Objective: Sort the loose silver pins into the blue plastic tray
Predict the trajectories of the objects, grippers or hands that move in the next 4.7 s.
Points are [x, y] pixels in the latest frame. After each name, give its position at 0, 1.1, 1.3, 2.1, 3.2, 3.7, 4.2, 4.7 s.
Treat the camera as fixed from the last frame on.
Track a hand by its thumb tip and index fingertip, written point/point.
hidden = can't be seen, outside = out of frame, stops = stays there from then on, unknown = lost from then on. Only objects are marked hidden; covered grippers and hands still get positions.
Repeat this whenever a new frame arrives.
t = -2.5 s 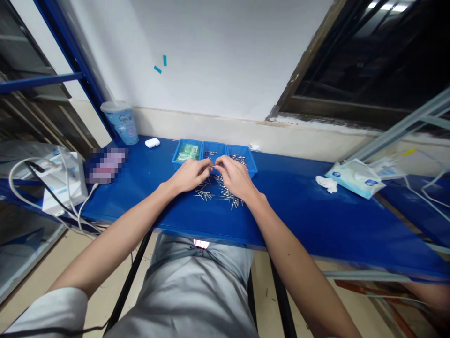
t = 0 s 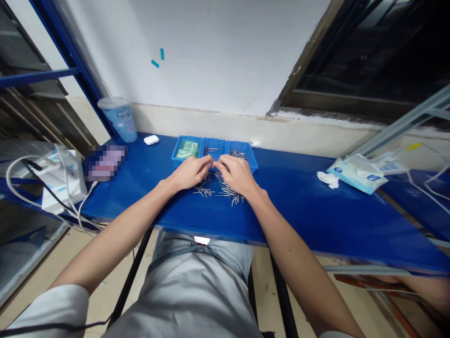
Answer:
right hand: [215, 162]/[221, 172] [216, 162]/[217, 168] [215, 162]/[216, 167] stops

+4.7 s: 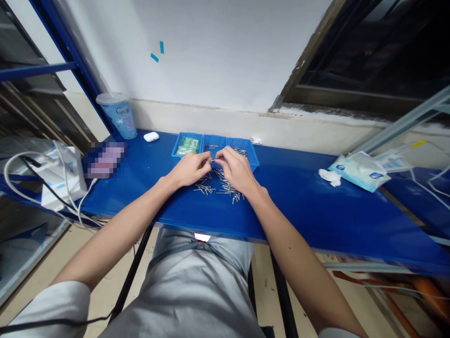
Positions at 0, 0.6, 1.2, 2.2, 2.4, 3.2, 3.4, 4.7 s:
small silver pin: [213, 160] [213, 160] [214, 160] [214, 160] [215, 161] [248, 142] hidden hidden
left hand: [210, 162]/[207, 169] [212, 162]/[207, 171] [211, 164]/[209, 169] [211, 163]/[208, 169] [212, 165]/[208, 172] [212, 167]/[212, 170] [209, 172]/[211, 171] [211, 173]/[209, 173]
right hand: [218, 159]/[216, 162] [215, 159]/[220, 167] [218, 159]/[215, 162] [216, 161]/[213, 161] [218, 160]/[217, 166] [246, 145]/[241, 146] [243, 141]/[240, 139] [213, 174]/[209, 175]

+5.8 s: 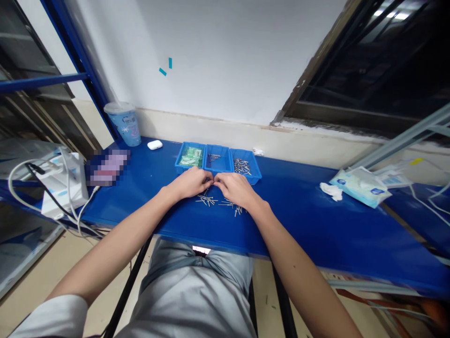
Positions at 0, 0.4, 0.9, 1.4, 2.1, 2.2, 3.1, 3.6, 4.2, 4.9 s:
right hand: [216, 183]/[215, 185] [220, 173]/[218, 174] [219, 174]/[217, 172] [220, 171]/[220, 177] stops

